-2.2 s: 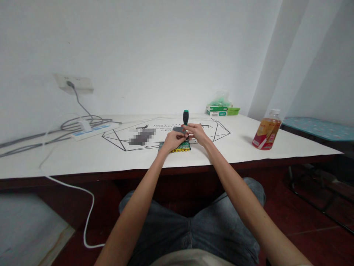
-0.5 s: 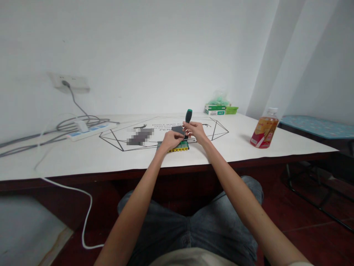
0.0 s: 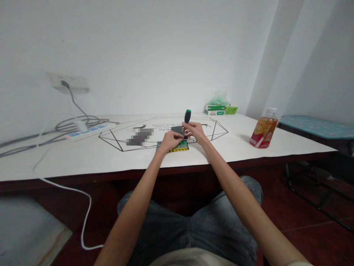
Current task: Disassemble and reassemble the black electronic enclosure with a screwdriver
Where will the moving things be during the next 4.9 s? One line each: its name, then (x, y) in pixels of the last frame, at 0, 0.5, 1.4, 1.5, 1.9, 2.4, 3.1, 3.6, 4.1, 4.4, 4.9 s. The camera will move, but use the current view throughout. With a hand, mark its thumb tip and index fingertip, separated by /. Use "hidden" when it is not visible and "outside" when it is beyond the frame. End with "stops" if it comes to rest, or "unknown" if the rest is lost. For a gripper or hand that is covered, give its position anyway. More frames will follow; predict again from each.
green and black screwdriver: (187, 120) (189, 119) (215, 118) (216, 119) (218, 120) (194, 117) (177, 122) (176, 123) stops
left hand: (180, 140)/(185, 138) (181, 140)/(185, 138) (189, 137)/(189, 140) (195, 138)/(195, 139) (206, 141)/(204, 138) (173, 137)/(174, 138) (170, 144)/(171, 144) (170, 144)/(171, 144) (171, 143)/(174, 143) (175, 143)/(178, 144) (174, 143)/(176, 145)
right hand: (180, 122)/(184, 129) (182, 120)/(184, 127) (210, 116)/(210, 124) (213, 117)/(213, 125) (215, 118)/(216, 124) (191, 118)/(192, 125) (172, 124)/(177, 131) (171, 125)/(177, 132) stops

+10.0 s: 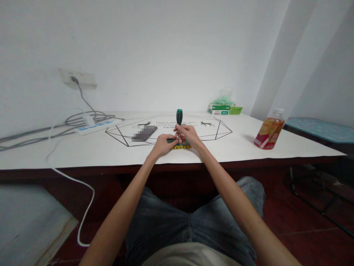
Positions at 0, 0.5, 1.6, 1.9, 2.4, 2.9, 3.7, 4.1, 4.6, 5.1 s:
green and black screwdriver: (179, 120) (179, 120) (201, 116) (229, 121) (225, 123) (222, 121) (176, 120) (174, 120) stops
left hand: (178, 141)/(179, 143) (179, 141)/(180, 143) (177, 139)/(177, 141) (188, 138)/(188, 140) (205, 140)/(206, 141) (174, 133)/(175, 132) (166, 141)/(167, 140) stops
right hand: (175, 124)/(175, 132) (175, 124)/(175, 132) (195, 116)/(197, 120) (225, 114)/(221, 122) (219, 118)/(219, 126) (217, 116)/(216, 126) (169, 117)/(173, 124) (167, 117)/(172, 124) stops

